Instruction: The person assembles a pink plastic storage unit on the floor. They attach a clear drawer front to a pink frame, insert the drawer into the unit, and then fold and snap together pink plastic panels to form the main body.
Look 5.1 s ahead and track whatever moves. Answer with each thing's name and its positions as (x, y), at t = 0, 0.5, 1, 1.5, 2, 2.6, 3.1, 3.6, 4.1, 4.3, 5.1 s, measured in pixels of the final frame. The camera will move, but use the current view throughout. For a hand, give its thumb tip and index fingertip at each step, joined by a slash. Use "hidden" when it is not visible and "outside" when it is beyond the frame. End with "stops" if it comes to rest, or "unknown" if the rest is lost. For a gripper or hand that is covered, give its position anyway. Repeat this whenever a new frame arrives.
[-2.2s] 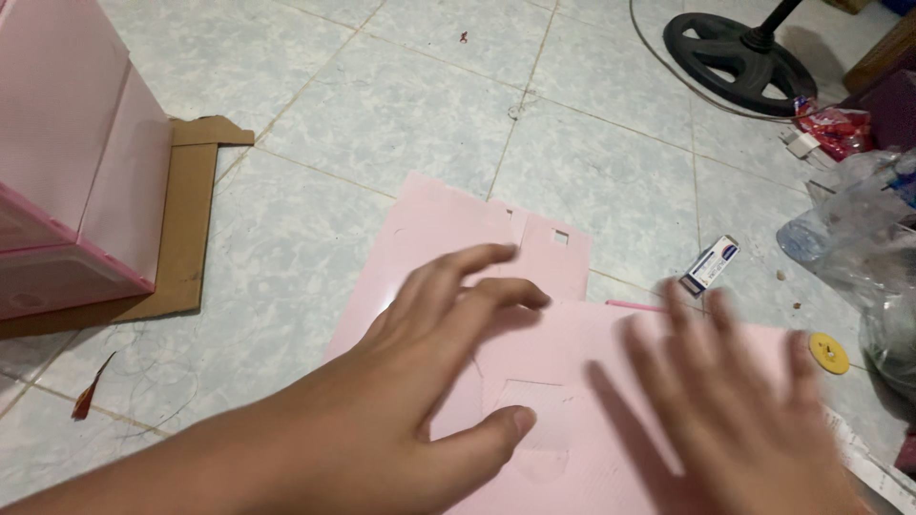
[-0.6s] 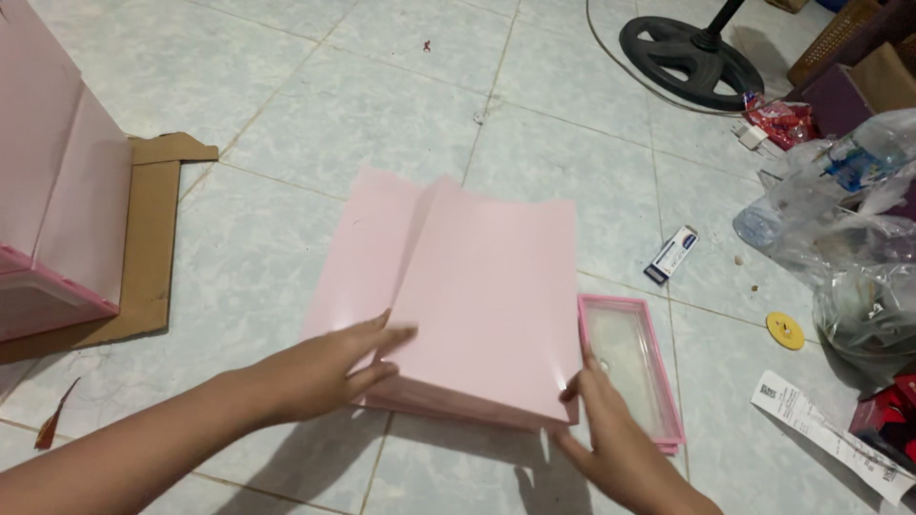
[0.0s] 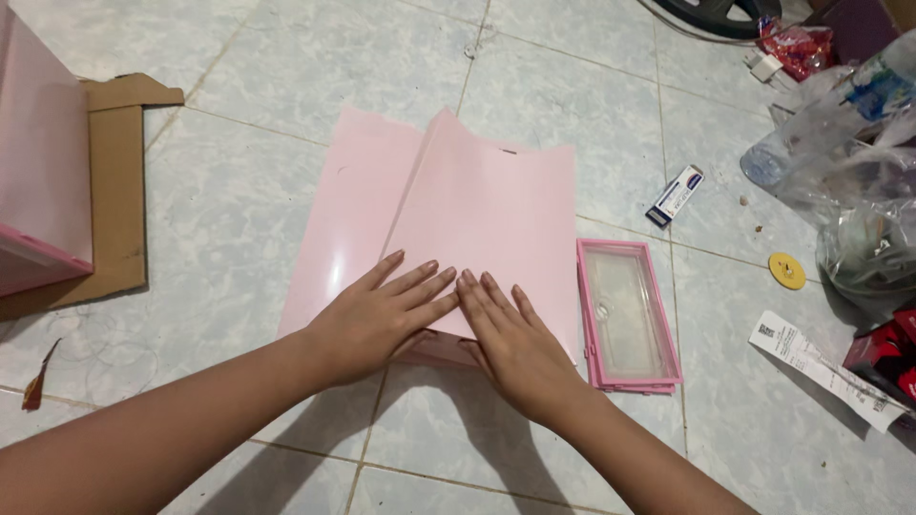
pink folded plastic box body: (484, 243) (482, 242) (482, 240) (496, 231) (503, 241) (475, 263) (433, 259) (439, 251) (455, 254) stops
left hand: (423, 331)/(454, 291) (394, 326)/(428, 285) (397, 318)/(431, 280) (422, 325)/(456, 283) (411, 374)/(454, 330) (401, 320)/(421, 316) (386, 352)/(421, 294) (366, 325)/(427, 306) (360, 321)/(415, 298) (360, 323)/(416, 299) (367, 266)/(315, 196)
right hand: (466, 345)/(465, 282) (498, 355)/(490, 291) (512, 350)/(495, 294) (502, 336)/(467, 283) (543, 358)/(494, 324) (522, 372)/(509, 322) (524, 380)/(480, 327) (499, 368)/(462, 318) (456, 363)/(436, 304) (460, 349)/(426, 304) (526, 360)/(511, 312)

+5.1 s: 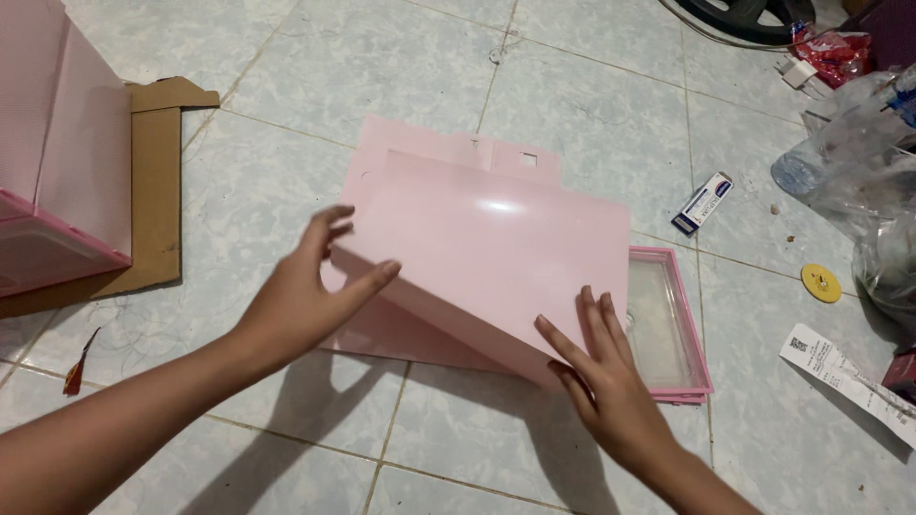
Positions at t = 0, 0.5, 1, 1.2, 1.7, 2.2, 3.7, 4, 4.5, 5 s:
pink folded plastic box body: (484, 265) (587, 212) (545, 213) (532, 222) (466, 249) (499, 228) (538, 292) (541, 284) (501, 325) (501, 347)
left hand: (396, 272)/(347, 203) (460, 259)/(514, 221) (380, 203)/(416, 183) (388, 208)/(417, 174) (365, 189)/(344, 120) (344, 165)/(267, 57) (466, 319)/(517, 285) (456, 309)/(490, 269) (451, 254)/(452, 220) (450, 260)/(439, 259)
right hand: (550, 371)/(536, 322) (565, 401)/(585, 338) (565, 365)/(664, 261) (555, 367)/(572, 323) (567, 383)/(667, 213) (549, 302)/(615, 117) (536, 353)/(530, 283) (608, 357)/(578, 295) (578, 425)/(549, 359) (630, 301)/(639, 287)

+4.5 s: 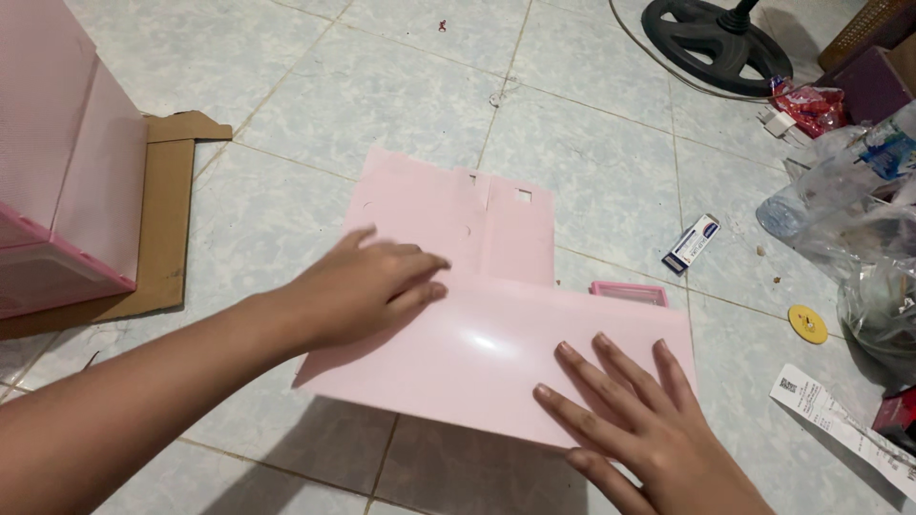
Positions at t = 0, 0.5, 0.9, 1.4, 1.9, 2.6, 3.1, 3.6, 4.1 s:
pink folded plastic box body: (494, 358) (494, 380) (445, 268) (528, 233) (559, 258) (522, 262) (472, 230) stops
clear drawer front with pink frame: (630, 296) (630, 296) (630, 296) (630, 296) (630, 296) (630, 296) (630, 296) (630, 296) (833, 361)
left hand: (446, 290)/(448, 257) (445, 296)/(434, 294) (469, 192)/(455, 192) (502, 323)/(544, 270) (522, 356)/(515, 305) (483, 285)/(503, 221) (770, 392)/(818, 336) (794, 338)/(765, 311) (736, 351)/(708, 329)
right hand: (566, 459)/(538, 393) (615, 337)/(624, 323) (596, 372)/(585, 343) (614, 334)/(625, 277) (597, 364)/(619, 306) (624, 306)/(634, 251) (735, 304)/(744, 305) (649, 388)/(733, 355) (636, 433)/(716, 379)

